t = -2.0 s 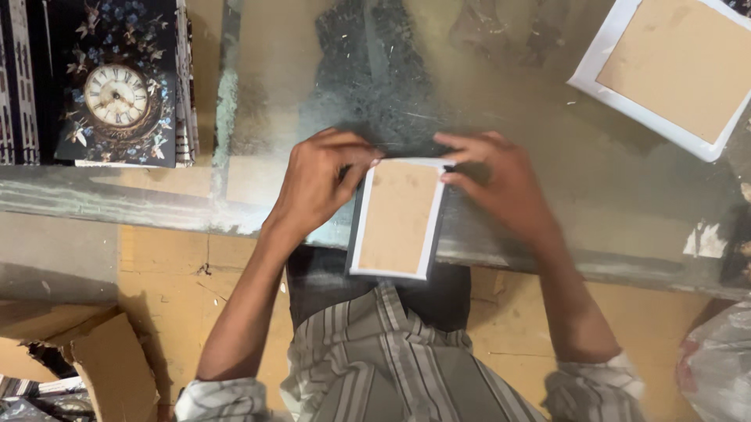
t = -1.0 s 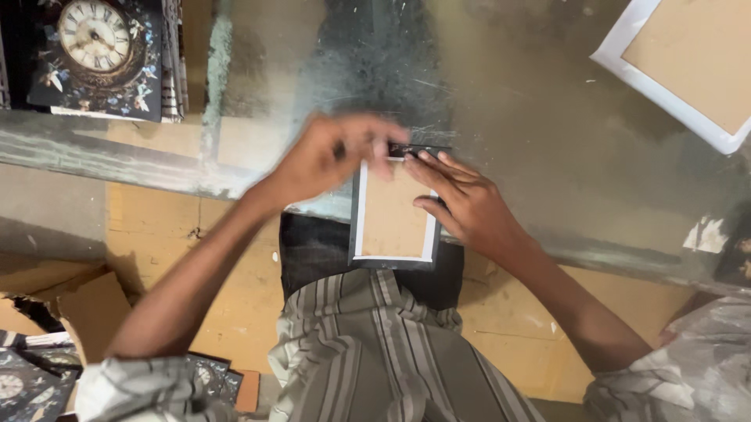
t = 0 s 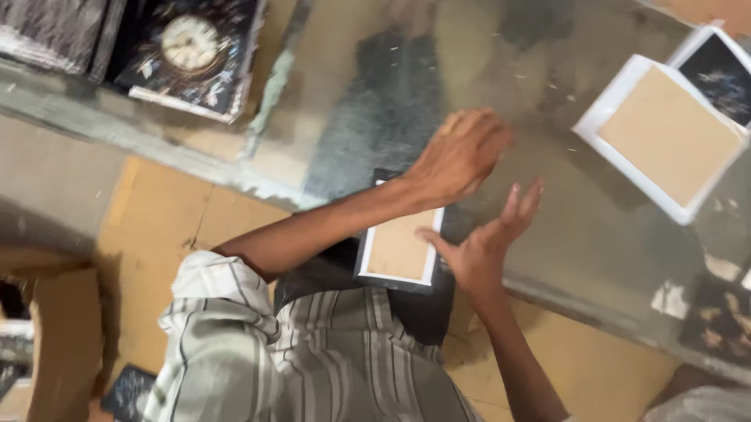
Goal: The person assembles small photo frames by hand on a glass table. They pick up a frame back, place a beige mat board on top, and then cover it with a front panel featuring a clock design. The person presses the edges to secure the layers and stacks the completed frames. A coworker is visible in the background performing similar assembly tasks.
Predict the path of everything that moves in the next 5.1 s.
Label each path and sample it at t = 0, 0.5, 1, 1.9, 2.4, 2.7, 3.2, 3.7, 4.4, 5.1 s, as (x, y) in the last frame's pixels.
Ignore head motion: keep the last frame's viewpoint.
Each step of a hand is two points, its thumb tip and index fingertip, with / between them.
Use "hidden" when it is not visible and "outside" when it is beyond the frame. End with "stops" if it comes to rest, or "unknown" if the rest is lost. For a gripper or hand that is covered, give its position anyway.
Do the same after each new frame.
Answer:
beige board wrapped in black clock-print paper: (401, 234) (409, 220) (235, 28) stops
beige board wrapped in black clock-print paper: (665, 137) (665, 137) (715, 99) (430, 256) (485, 161) (480, 156) (476, 158) (483, 173) (536, 200) (439, 277)
left hand: (495, 160)/(511, 134) (424, 184)/(417, 172) (202, 146)/(192, 131) (438, 253)/(475, 241) (428, 164)/(465, 133) (427, 182)/(452, 150) (400, 179)/(424, 151) (419, 152)/(429, 113) (452, 135)/(460, 159) (428, 217)/(487, 142)
right hand: (415, 236)/(512, 185) (427, 246)/(508, 187) (650, 166)/(675, 134) (489, 272)/(474, 233) (497, 178)/(500, 146) (504, 196)/(490, 163) (463, 207)/(511, 154) (420, 211)/(494, 137) (486, 236)/(484, 219) (484, 256)/(489, 243)

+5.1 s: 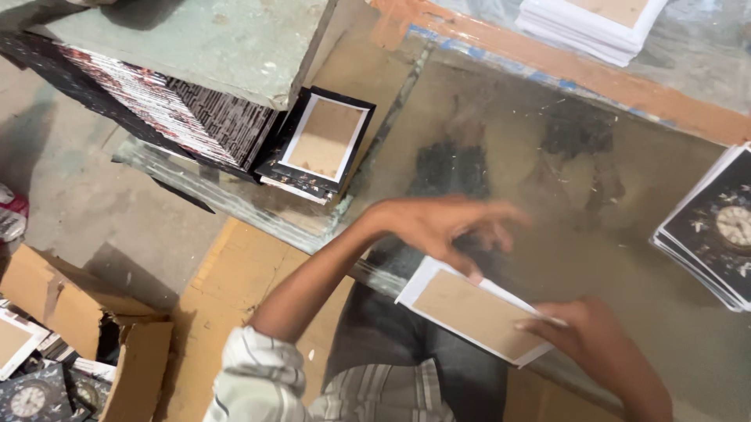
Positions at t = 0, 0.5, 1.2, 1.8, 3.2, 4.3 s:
beige board wrapped in black clock-print paper: (479, 313) (497, 261) (472, 262) (522, 259) (509, 275) (473, 283)
left hand: (468, 280)/(520, 221) (472, 228)/(499, 216) (448, 262)/(464, 242) (502, 228)/(502, 206) (501, 210)/(506, 231) (479, 231)/(487, 223)
right hand: (521, 327)/(526, 317) (536, 253)/(541, 232) (465, 286)/(481, 243) (501, 290)/(578, 241) (571, 243)/(555, 246) (525, 262)/(530, 254)

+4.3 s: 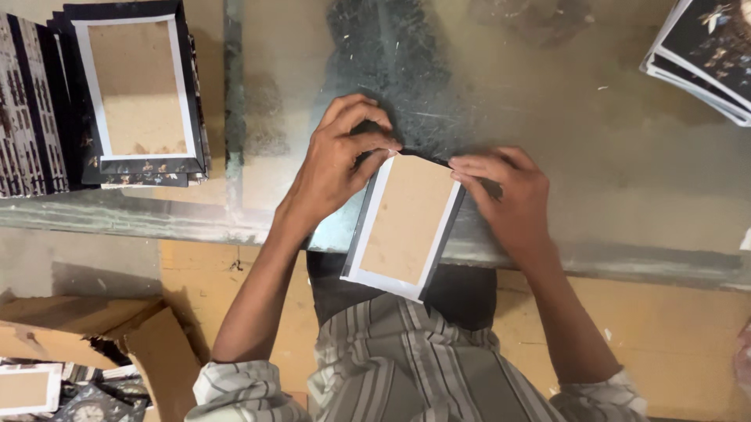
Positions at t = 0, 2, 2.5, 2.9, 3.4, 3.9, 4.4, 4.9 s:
beige board wrapped in black clock-print paper: (406, 223) (408, 237) (403, 234) (409, 226) (484, 206) (467, 206) (454, 203) (420, 223)
left hand: (392, 158)/(397, 145) (507, 95)/(532, 65) (486, 105)/(495, 78) (453, 168)/(398, 180) (422, 243)/(429, 196) (419, 140)/(445, 163) (399, 151)/(426, 165) (395, 190)/(409, 169)
right hand: (458, 173)/(460, 162) (427, 218)/(532, 169) (409, 251)/(505, 175) (429, 246)/(520, 166) (544, 178)/(571, 133) (555, 156)/(520, 162) (530, 152)/(500, 166) (477, 171)/(474, 161)

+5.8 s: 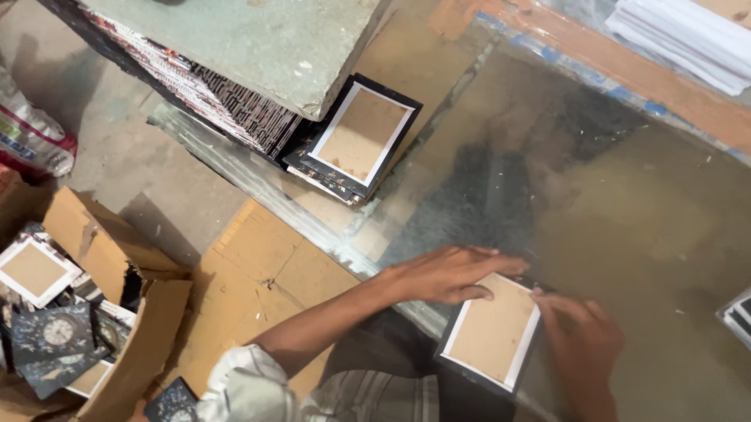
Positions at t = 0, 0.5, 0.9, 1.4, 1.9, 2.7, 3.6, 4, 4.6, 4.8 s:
beige board wrapped in black clock-print paper: (492, 331) (491, 333) (514, 325) (498, 313) (508, 337) (524, 315) (401, 145) (382, 160) (386, 178) (381, 184)
stack of clock-print boards: (351, 147) (351, 147) (351, 147) (351, 147) (351, 147) (351, 147) (351, 147) (375, 166) (382, 183) (378, 188)
left hand: (495, 302)/(525, 262) (492, 307)/(514, 286) (583, 208)/(588, 192) (609, 223)/(630, 202) (572, 259)/(566, 237) (553, 300)/(570, 282) (356, 204)/(329, 181) (349, 200)/(333, 190) (340, 198)/(346, 191) (343, 200)/(345, 195)
right hand: (542, 304)/(545, 301) (505, 335)/(528, 283) (526, 334)/(546, 303) (512, 320)/(578, 289) (494, 369)/(584, 309) (502, 349)/(571, 292) (426, 124)/(486, 58) (398, 142)/(413, 131) (399, 162)/(409, 133) (395, 166)/(405, 127)

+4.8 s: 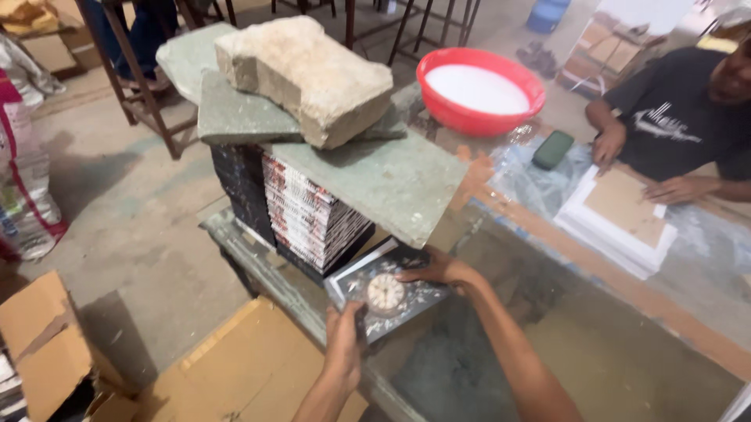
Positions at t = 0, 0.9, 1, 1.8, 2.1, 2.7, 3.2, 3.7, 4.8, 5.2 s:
stack of clock-print boards: (386, 294) (483, 392) (517, 410) outside (520, 417) (512, 407) (511, 411) outside (489, 416) outside
left hand: (356, 300)/(353, 297) (461, 377)/(444, 338) (467, 412)/(459, 342) (469, 406)/(473, 377) (474, 383)/(477, 341) (488, 394)/(472, 348) (478, 406)/(479, 353) outside/(563, 417) outside/(476, 381) (447, 421)/(470, 384)
right hand: (401, 278)/(406, 250) outside outside outside/(582, 412) outside/(572, 420) outside/(547, 417) outside/(531, 414) outside/(497, 399) outside/(523, 404) outside/(558, 408)

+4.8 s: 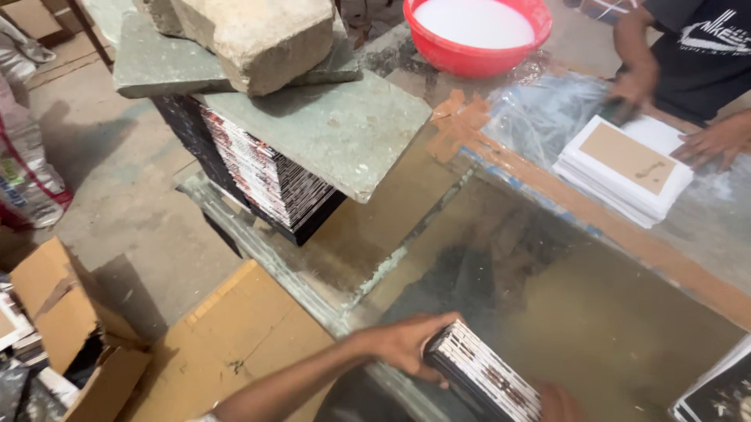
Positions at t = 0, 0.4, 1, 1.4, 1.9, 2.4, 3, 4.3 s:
stack of clock-print boards: (483, 377) (498, 385) (497, 369) (506, 377) (498, 356) (501, 366) (478, 366) (341, 227)
left hand: (444, 392)/(469, 343) (441, 382)/(466, 346) (439, 363)/(452, 305) (457, 389)/(481, 347) (466, 379)/(509, 327) (468, 383)/(508, 337) (433, 375)/(451, 335) (321, 226)/(322, 239)
right hand: (518, 387)/(528, 365) (544, 392)/(565, 369) (490, 395)/(520, 367) (511, 387)/(549, 353) (454, 382)/(488, 356) (465, 385)/(490, 363) (504, 408)/(536, 366) (512, 376)/(504, 392)

